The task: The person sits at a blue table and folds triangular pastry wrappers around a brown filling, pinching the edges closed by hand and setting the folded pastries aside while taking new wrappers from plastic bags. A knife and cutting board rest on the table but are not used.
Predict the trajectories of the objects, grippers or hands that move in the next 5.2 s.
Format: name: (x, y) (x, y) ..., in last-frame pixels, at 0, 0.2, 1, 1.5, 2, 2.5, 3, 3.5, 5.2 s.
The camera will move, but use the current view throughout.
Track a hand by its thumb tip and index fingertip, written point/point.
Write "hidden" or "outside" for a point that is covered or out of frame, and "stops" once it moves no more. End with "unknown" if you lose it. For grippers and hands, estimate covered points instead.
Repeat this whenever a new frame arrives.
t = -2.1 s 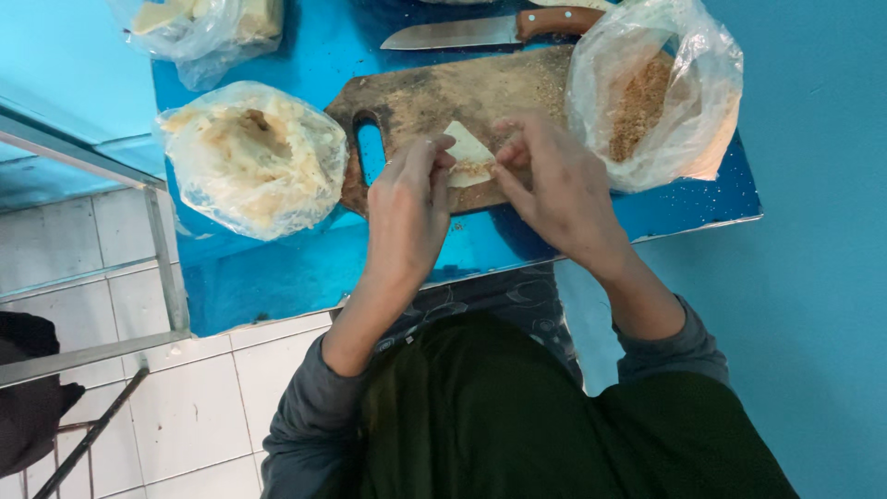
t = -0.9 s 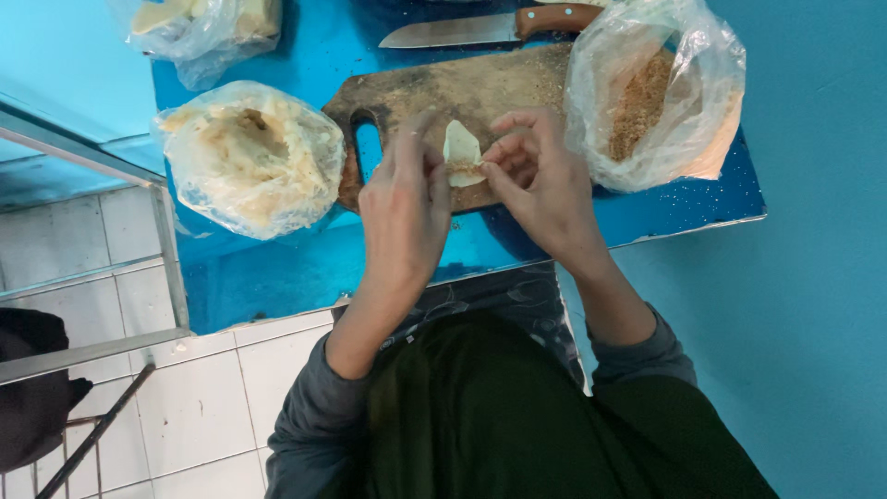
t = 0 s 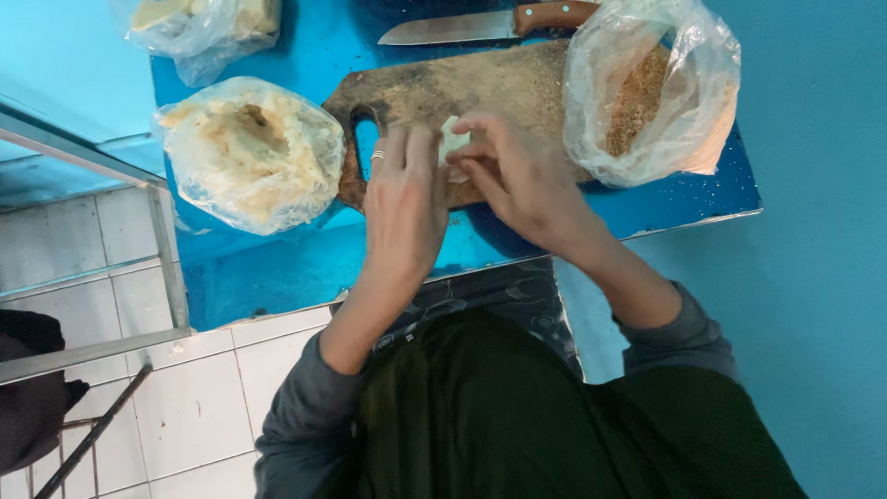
filled pastry wrapper: (455, 146) (454, 148) (450, 143) (452, 136) (448, 130) (451, 126) (443, 130) (438, 108) hidden
left hand: (436, 173)/(435, 131) (428, 187)/(429, 166) (435, 169)/(438, 151) (437, 161)/(443, 145) (438, 152)/(443, 135) (440, 147)/(438, 136) (354, 144)/(338, 84) (100, 319)/(41, 310) (222, 235)/(110, 250)
right hand: (467, 164)/(463, 124) (480, 181)/(473, 131) (462, 149)/(462, 124) (460, 142)/(473, 112) (462, 145)/(462, 133) (465, 136)/(467, 121) (455, 115)/(439, 93) (445, 88)/(444, 45) outside

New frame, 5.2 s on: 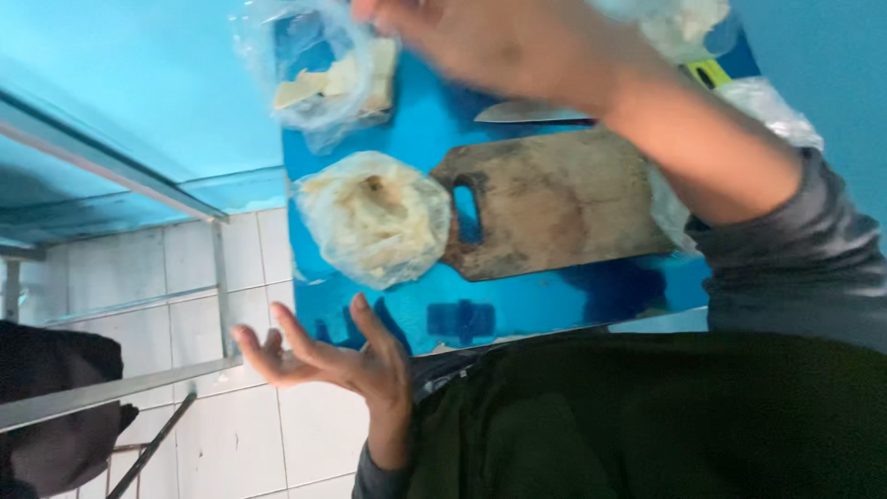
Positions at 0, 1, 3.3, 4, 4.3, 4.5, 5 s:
stack of pastry wrappers: hidden (343, 80) hidden (551, 215) (513, 274) (489, 301) (685, 273)
left hand: (354, 295)/(269, 309) (361, 288)/(297, 288) (359, 289)/(301, 287) (400, 294)/(360, 281) (434, 294)/(415, 278) (447, 293)/(431, 279) (523, 295)/(520, 279)
right hand: (383, 41)/(366, 45) (390, 89)/(349, 67) unknown

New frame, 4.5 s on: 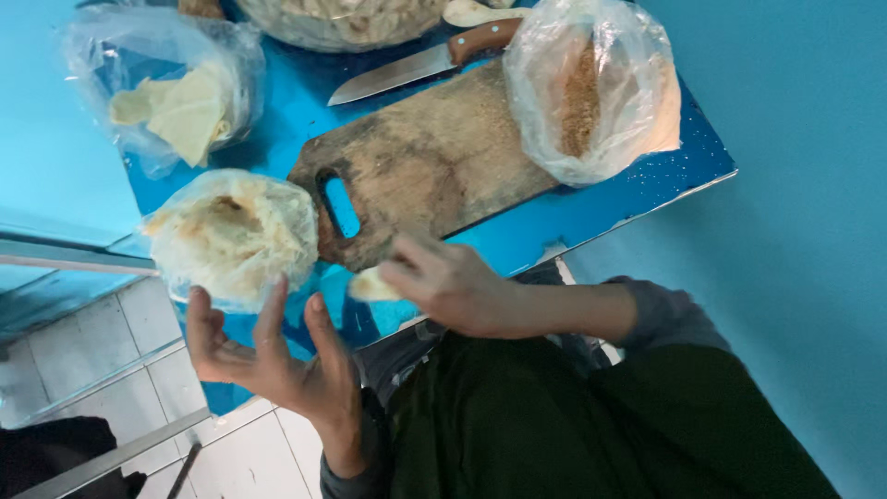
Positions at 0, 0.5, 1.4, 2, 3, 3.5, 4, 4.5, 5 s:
stack of pastry wrappers: (374, 284) (575, 198) (672, 49) (401, 166) (395, 230) (388, 226) (392, 233) (315, 296) (268, 319)
thin pastry wrapper: hidden hidden hidden hidden hidden hidden hidden (432, 223) (396, 255)
left hand: (316, 290)/(289, 281) (408, 268)/(396, 253) (376, 269)/(363, 255) (390, 247)/(352, 205) (390, 237)/(395, 207) (373, 245)/(393, 220) (388, 247)/(391, 226) (312, 283)/(270, 258) (296, 289)/(229, 296)
right hand: (410, 290)/(402, 278) (605, 209)/(597, 194) (686, 87)/(687, 57) (430, 142)/(415, 121) (437, 210)/(427, 154) (409, 260)/(401, 238) (433, 220)/(437, 180) (453, 230)/(442, 183) (413, 260)/(402, 198)

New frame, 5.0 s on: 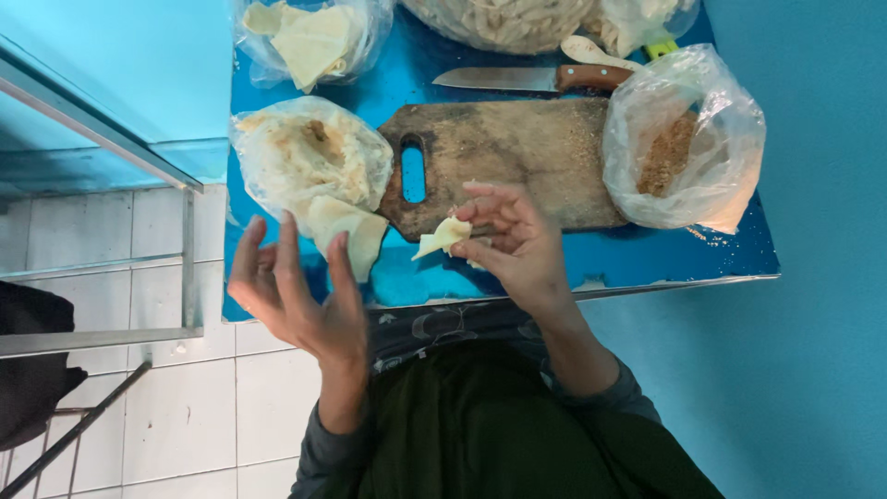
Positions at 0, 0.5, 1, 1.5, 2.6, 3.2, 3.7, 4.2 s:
thin pastry wrapper: (443, 237) (402, 248) (430, 269) (453, 255) (490, 239) (488, 256) (375, 242) (385, 234)
thin pastry wrapper: hidden hidden hidden hidden hidden hidden (567, 174) (457, 161)
left hand: (349, 231)/(295, 211) (396, 242)/(387, 222) (425, 262)/(398, 194) (437, 251)/(409, 191) (478, 254)/(472, 239) (466, 256)/(462, 244) (341, 251)/(339, 240) (357, 233)/(357, 232)
right hand: (457, 248)/(470, 188) (458, 245)/(471, 193) (462, 254)/(474, 196) (472, 268)/(487, 241) (494, 260)/(528, 203) (501, 257)/(533, 198) (571, 179)/(598, 140) (499, 180)/(494, 129)

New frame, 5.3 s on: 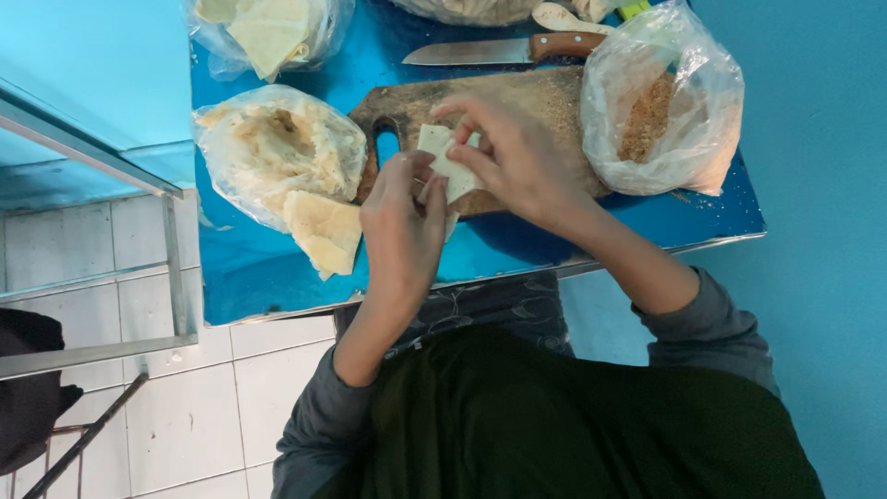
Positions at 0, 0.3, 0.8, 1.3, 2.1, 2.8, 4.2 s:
left hand: (442, 181)/(432, 162) (432, 185)/(429, 166) (442, 180)/(427, 169) (445, 196)/(443, 163) (440, 202)/(436, 165) stops
right hand: (452, 158)/(441, 111) (438, 155)/(432, 106) (474, 156)/(466, 103) (309, 133)/(289, 128) (448, 112)/(402, 129) (471, 122)/(414, 110) (474, 122)/(426, 132)

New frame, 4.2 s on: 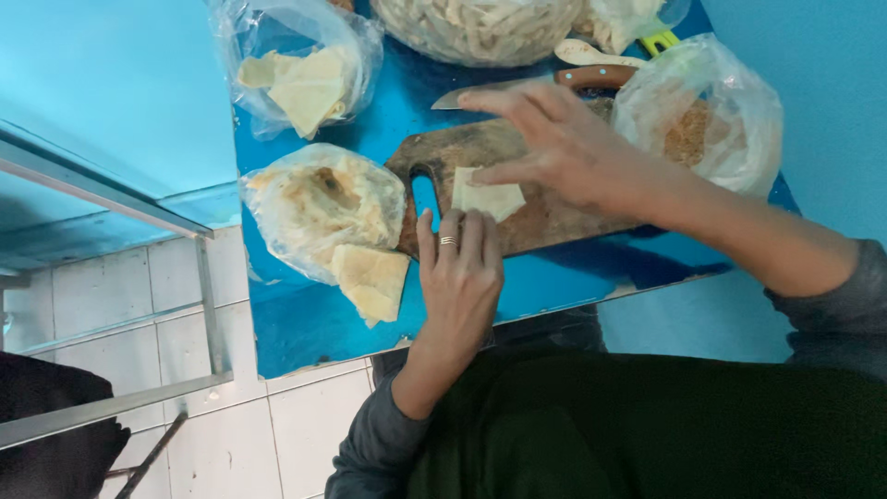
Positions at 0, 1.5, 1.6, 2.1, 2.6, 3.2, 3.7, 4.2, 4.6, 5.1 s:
left hand: (486, 244)/(481, 212) (498, 251)/(485, 229) (498, 250)/(484, 227) (500, 251)/(481, 227) (470, 249)/(474, 217) (470, 250)/(454, 243) (469, 244)/(464, 244) (470, 242)/(464, 239) (478, 240)/(475, 236) (482, 238)/(479, 219)
right hand: (518, 166)/(473, 179) (541, 182)/(505, 177) (523, 177)/(481, 176) (522, 167)/(499, 136) (699, 122)/(710, 71) (682, 148)/(700, 103) (529, 188)/(550, 147) (503, 249)/(490, 227) (525, 206)/(533, 168) (522, 216)/(527, 172)

